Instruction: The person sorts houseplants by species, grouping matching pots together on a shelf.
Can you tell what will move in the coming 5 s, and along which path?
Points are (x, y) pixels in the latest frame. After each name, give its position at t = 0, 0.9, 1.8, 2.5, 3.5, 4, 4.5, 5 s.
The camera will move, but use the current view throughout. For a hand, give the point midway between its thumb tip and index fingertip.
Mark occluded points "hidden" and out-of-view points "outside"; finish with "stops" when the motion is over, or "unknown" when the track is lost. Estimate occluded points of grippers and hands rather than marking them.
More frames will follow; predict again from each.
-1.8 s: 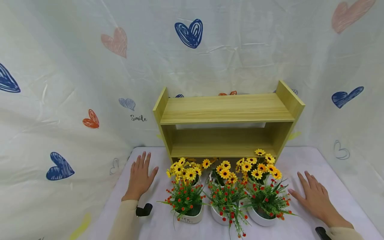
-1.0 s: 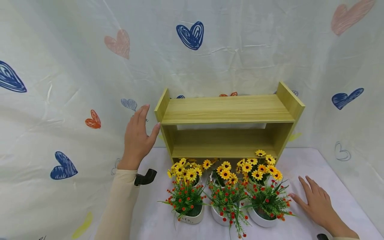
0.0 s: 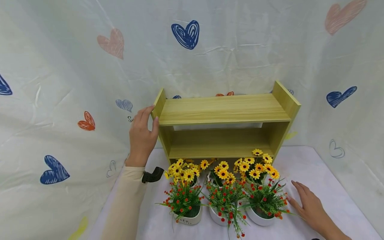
red-flowered plant in round white pot: (263, 206) (263, 206) (263, 205) (273, 209) (293, 184) (284, 138) (272, 98) (264, 88)
right hand: (290, 191) (279, 211) (269, 214) (279, 220) (296, 191) (282, 143) (271, 107) (269, 99)

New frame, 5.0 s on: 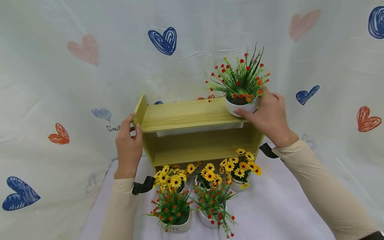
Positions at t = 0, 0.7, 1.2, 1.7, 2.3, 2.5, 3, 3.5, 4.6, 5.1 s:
yellow flowers in ribbed pot: (241, 170) (241, 170) (241, 170) (241, 170) (241, 170) (241, 170) (241, 170) (241, 170) (246, 178) (253, 179)
right hand: (246, 100) (250, 97) (264, 132) (265, 179) (253, 188) (250, 186) (242, 180) (238, 179) (248, 186) (253, 186)

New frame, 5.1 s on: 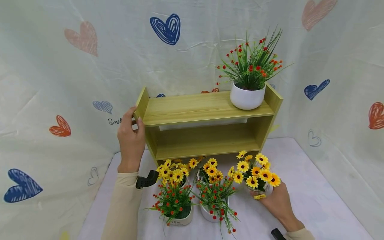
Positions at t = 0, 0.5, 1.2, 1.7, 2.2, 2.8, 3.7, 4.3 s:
yellow flowers in ribbed pot: (256, 176) (258, 167) (235, 152) (229, 137) (230, 130) (238, 130) stops
right hand: (255, 183) (257, 170) (240, 154) (232, 142) (232, 138) (232, 137) (249, 158) (243, 193)

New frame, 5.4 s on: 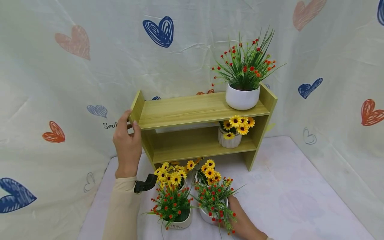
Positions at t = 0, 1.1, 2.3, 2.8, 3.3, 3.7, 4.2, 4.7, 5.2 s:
red-flowered plant in tall textured white pot: (214, 204) (219, 208) hidden hidden (216, 143) (201, 116) (195, 95) (195, 89) (200, 84)

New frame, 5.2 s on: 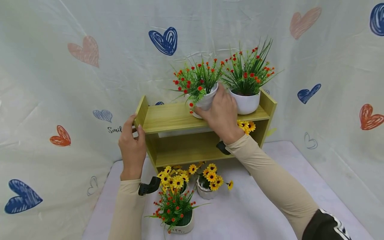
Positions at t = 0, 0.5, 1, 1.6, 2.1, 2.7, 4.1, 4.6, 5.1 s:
yellow flowers in ribbed pot: (208, 181) (208, 181) (208, 181) (208, 181) (208, 181) (208, 181) (213, 188) (214, 176) (204, 156)
right hand: (205, 95) (207, 96) (212, 124) (233, 172) (224, 186) (212, 187) (213, 189) (215, 175) (204, 156)

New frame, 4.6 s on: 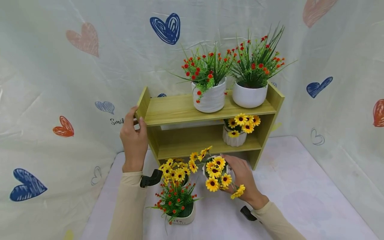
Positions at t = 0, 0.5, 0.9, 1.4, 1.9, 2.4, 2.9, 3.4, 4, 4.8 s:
yellow flowers in ribbed pot: (216, 173) (206, 151) (201, 140) (202, 135) stops
red-flowered plant in lettered cream pot: (178, 202) (178, 202) (178, 202) (178, 202) (178, 202) (178, 202) (178, 202) (178, 202) (181, 207) (205, 211)
right hand: (218, 171) (206, 151) (201, 143) (200, 143) (200, 139) (208, 164) (199, 196) (184, 210) (184, 214) (210, 216)

